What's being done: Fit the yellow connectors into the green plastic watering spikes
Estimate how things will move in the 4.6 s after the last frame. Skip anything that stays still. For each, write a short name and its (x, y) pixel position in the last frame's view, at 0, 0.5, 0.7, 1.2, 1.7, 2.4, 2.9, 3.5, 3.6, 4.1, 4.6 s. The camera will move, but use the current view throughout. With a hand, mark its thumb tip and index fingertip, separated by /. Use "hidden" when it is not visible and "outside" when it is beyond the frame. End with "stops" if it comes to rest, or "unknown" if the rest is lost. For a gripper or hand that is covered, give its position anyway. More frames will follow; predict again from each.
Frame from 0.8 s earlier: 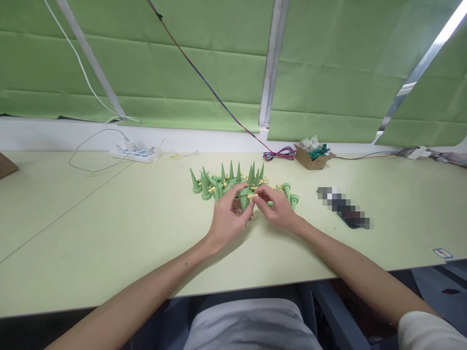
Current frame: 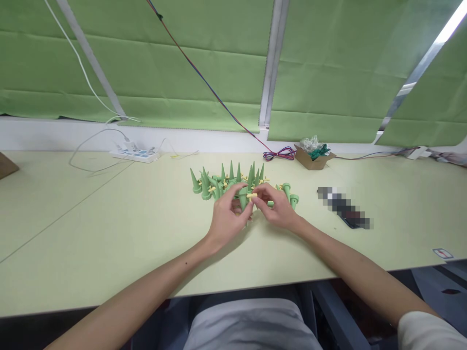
green plastic watering spike: (244, 199) (244, 199) (244, 199) (244, 199) (244, 198) (244, 199) (244, 199) (245, 198) (245, 198) (245, 199) (254, 201)
right hand: (254, 199)/(254, 198) (255, 196)/(257, 202) (254, 196)/(256, 202) (255, 196)/(256, 200) (255, 196)/(255, 201) (255, 197)/(255, 199) (255, 195)/(254, 199) (254, 197)/(257, 202) (255, 197)/(257, 202) (255, 197)/(259, 204) (261, 186)/(268, 199)

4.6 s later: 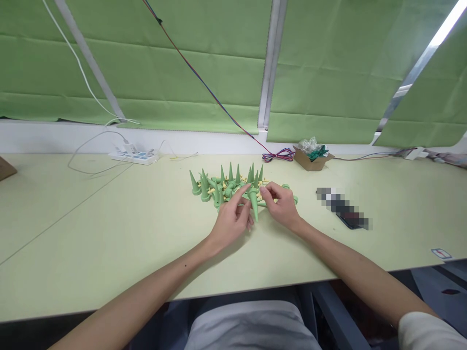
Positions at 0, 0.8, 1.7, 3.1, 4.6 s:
left hand: (254, 203)/(253, 185) (255, 206)/(256, 196) (250, 210)/(261, 202) (252, 211)/(262, 205) (250, 209)/(258, 201)

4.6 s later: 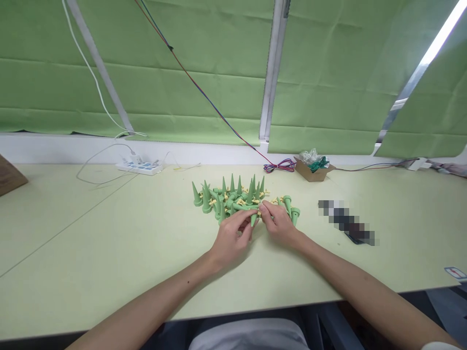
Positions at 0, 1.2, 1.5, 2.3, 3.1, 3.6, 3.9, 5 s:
green plastic watering spike: (254, 219) (266, 205) (270, 195) (269, 200) (267, 196) stops
small yellow connector: (259, 213) (271, 197) (274, 190) (274, 195) (271, 194) stops
left hand: (253, 221)/(260, 213) (256, 226)/(260, 228) (260, 236)/(262, 245) (263, 241)/(264, 250) stops
right hand: (260, 206)/(268, 218) (271, 193)/(274, 202) (273, 185)/(278, 196) (272, 188)/(279, 198) (265, 187)/(273, 198) (267, 188)/(268, 193) (268, 194)/(272, 193) (267, 192)/(268, 193)

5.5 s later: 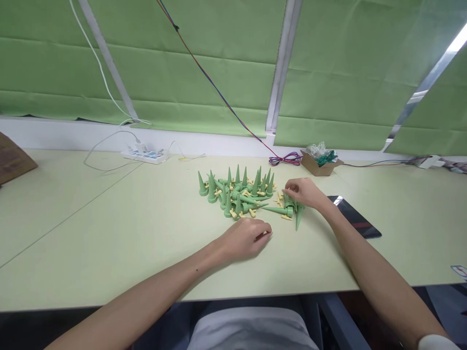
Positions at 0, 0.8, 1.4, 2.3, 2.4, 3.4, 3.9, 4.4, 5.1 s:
green plastic watering spike: (281, 210) (278, 208) (279, 203) (269, 210) (268, 210) (255, 208) (265, 213) stops
small yellow connector: (286, 218) (286, 218) (286, 218) (286, 218) (286, 218) (286, 218) (286, 218) (282, 217) (263, 208)
left hand: (267, 234)/(266, 243) (267, 234)/(267, 243) (262, 226)/(263, 230) (268, 222)/(263, 226) (267, 222)/(261, 228) (260, 217)/(255, 223) (262, 209)/(251, 223) (267, 217)/(252, 228) (266, 221)/(255, 230)
right hand: (284, 190)/(286, 194) (277, 208)/(272, 207) (272, 193)/(268, 191) (264, 200)/(266, 205) (264, 203)/(265, 208) (275, 191)/(278, 197) (278, 200)/(285, 206) (283, 216)/(286, 219) (265, 210)/(268, 218)

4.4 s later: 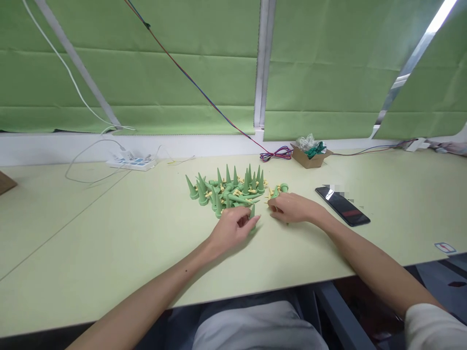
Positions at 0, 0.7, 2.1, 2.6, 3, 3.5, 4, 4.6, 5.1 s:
green plastic watering spike: (252, 218) (251, 215) (244, 204) (244, 205) (242, 204) (241, 201) (248, 202) (250, 200) (249, 205)
small yellow connector: (274, 213) (254, 207) (255, 199) (252, 202) (251, 203) (252, 204) (254, 201) (257, 198) (258, 196)
left hand: (258, 216)/(244, 228) (257, 220)/(247, 229) (248, 200)/(242, 213) (248, 199)/(241, 212) (246, 198)/(243, 206) (248, 203)/(246, 207) (244, 208)/(253, 200) (244, 200)/(244, 205) (238, 195)/(243, 216)
right hand: (276, 213)/(279, 215) (257, 209)/(261, 216) (261, 199)/(255, 200) (258, 201)/(254, 203) (253, 206)/(249, 205) (253, 204)/(249, 206) (256, 199)/(257, 204) (259, 194)/(263, 204) (259, 197)/(257, 199)

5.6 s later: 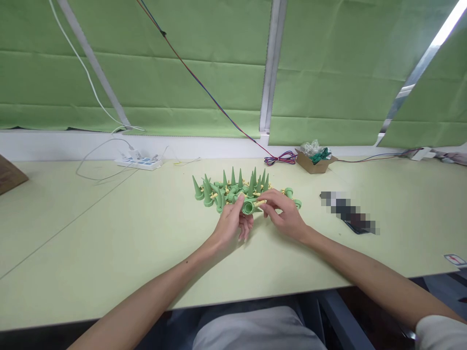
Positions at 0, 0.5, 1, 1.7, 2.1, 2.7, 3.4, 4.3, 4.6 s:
left hand: (245, 194)/(252, 227) (251, 197)/(253, 224) (259, 208)/(251, 219) (258, 212)/(261, 209) (251, 209)/(258, 199) (255, 202)/(251, 216) (260, 211)/(251, 215) (255, 202)/(257, 216) (259, 208)/(253, 214)
right hand: (263, 205)/(257, 204) (263, 203)/(257, 203) (263, 202)/(261, 205) (262, 205)/(269, 215) (265, 200)/(268, 210) (265, 201)/(263, 207) (264, 203)/(270, 215) (264, 204)/(260, 209) (263, 204)/(262, 210)

